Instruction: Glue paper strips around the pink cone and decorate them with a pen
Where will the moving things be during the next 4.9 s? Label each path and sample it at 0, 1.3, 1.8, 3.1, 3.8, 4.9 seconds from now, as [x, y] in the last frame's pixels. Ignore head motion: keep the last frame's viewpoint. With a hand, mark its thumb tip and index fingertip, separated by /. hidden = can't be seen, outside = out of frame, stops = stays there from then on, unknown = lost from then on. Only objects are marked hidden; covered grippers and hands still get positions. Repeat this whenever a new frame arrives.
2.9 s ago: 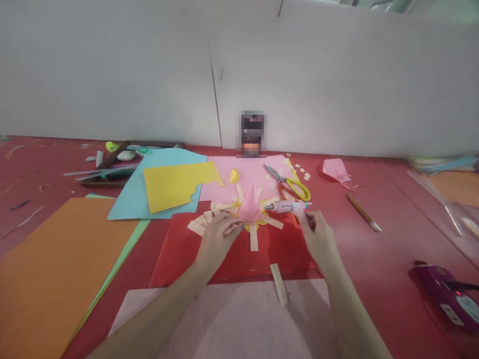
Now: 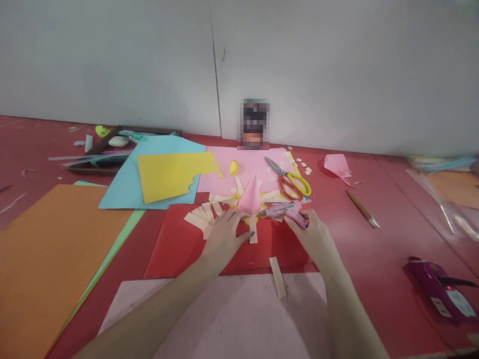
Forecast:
left hand: [202, 235]/[202, 223] [202, 235]/[204, 227] [202, 235]/[202, 226] [203, 235]/[204, 236] [203, 230]/[206, 230] [206, 233]/[208, 237]

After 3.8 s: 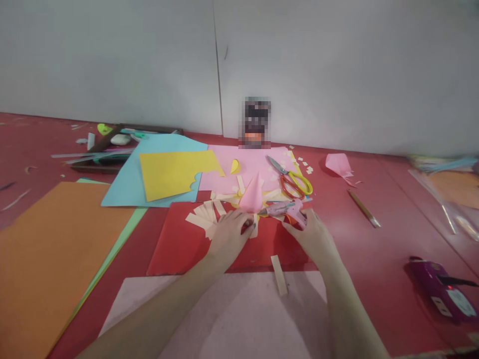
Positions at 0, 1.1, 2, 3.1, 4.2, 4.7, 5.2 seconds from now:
pink hot glue gun: [288, 209] [291, 205] [285, 210] [286, 209] [321, 204] [325, 207] [325, 207]
left hand: [204, 229]/[207, 229] [207, 231]/[209, 235] [201, 242]/[206, 246] [200, 242]/[208, 244] [204, 238]/[207, 232] [202, 238]/[206, 224] [206, 239]/[206, 220]
right hand: [240, 226]/[250, 222] [249, 217]/[251, 215] [242, 229]/[249, 220] [244, 225]/[248, 216] [281, 205]/[287, 204] [222, 223]/[218, 223] [213, 226]/[209, 217]

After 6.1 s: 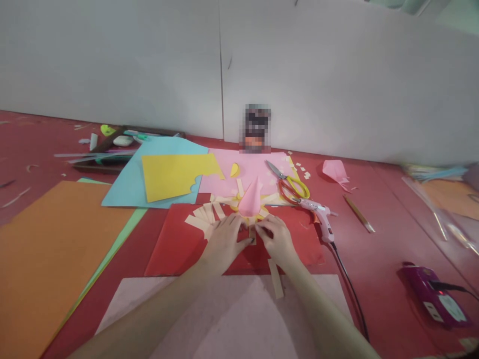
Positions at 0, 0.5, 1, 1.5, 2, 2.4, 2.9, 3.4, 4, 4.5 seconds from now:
left hand: [205, 242]/[198, 237] [204, 243]/[198, 238] [204, 242]/[198, 237] [197, 228]/[198, 229] [210, 178]/[206, 175] [204, 165]/[204, 165] [204, 176]/[200, 167] [192, 216]/[190, 212] [200, 234]/[195, 220] [198, 235]/[200, 224]
right hand: [210, 229]/[206, 233] [213, 226]/[206, 230] [211, 227]/[204, 229] [237, 216]/[230, 213] [251, 209]/[242, 205] [249, 210]/[241, 206] [248, 211]/[240, 207] [267, 212]/[263, 209] [268, 219]/[279, 222] [266, 220]/[275, 220]

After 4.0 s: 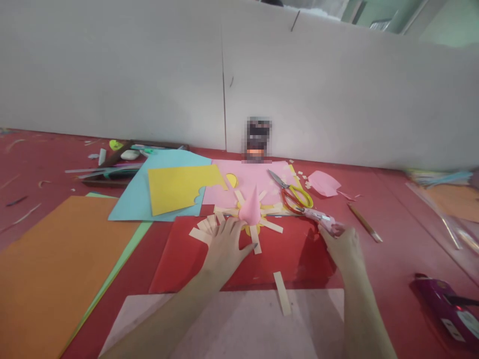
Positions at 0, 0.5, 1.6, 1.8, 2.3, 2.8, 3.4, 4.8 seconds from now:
pink hot glue gun: [320, 218] [321, 220] [285, 223] [285, 222] [287, 222] [285, 225] [301, 218] [321, 225]
left hand: [205, 246]/[200, 230] [204, 246]/[205, 235] [206, 246]/[208, 244] [207, 246]/[208, 244] [207, 246]/[208, 242] [204, 247]/[206, 243] [203, 247]/[205, 237] [205, 251]/[207, 246]
right hand: [274, 229]/[286, 231] [272, 229]/[281, 230] [241, 240]/[247, 232] [241, 240]/[248, 233] [243, 239]/[248, 233] [244, 241]/[248, 235] [253, 235]/[261, 227] [223, 240]/[215, 242]

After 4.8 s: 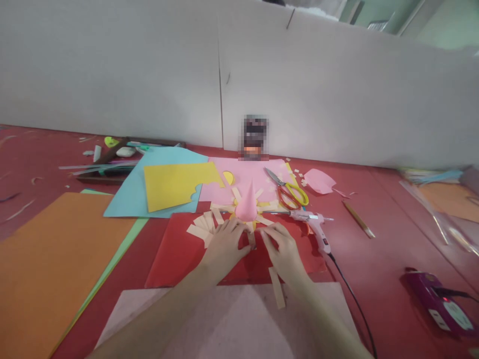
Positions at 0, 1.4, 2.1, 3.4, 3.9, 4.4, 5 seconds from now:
left hand: [200, 248]/[203, 243] [200, 245]/[197, 243] [199, 244]/[199, 231] [198, 245]/[201, 230] [198, 212]/[201, 215] [208, 179]/[209, 181] [211, 175]/[215, 177]
right hand: [218, 236]/[211, 238] [213, 236]/[207, 244] [212, 234]/[205, 241] [223, 230]/[213, 223] [288, 223]/[281, 218] [264, 222]/[263, 228] [263, 222]/[263, 228]

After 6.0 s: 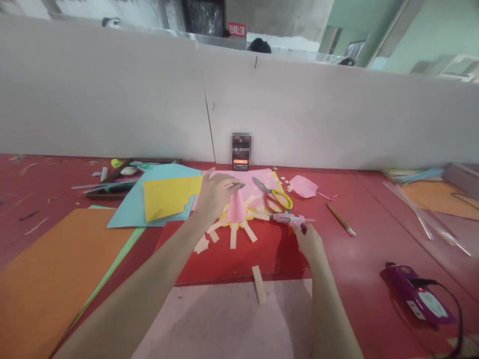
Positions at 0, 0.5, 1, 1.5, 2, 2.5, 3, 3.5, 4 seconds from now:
pink hot glue gun: [294, 220] [302, 209] [264, 216] [261, 220] [259, 223] [259, 222] [259, 220] [257, 221] [285, 213]
left hand: [192, 187]/[197, 191] [176, 203]/[181, 200] [183, 238]/[185, 233] [187, 247]/[188, 238] [188, 248]/[188, 244] [187, 249]/[186, 245] [188, 247]/[187, 245] [186, 248]/[187, 245] [187, 248]/[188, 236]
right hand: [247, 226]/[250, 232] [255, 218]/[258, 221] [226, 227]/[227, 232] [224, 229]/[228, 234] [216, 240]/[226, 232] [221, 241]/[225, 235] [217, 237]/[226, 230] [217, 237]/[225, 234] [238, 228]/[250, 228]

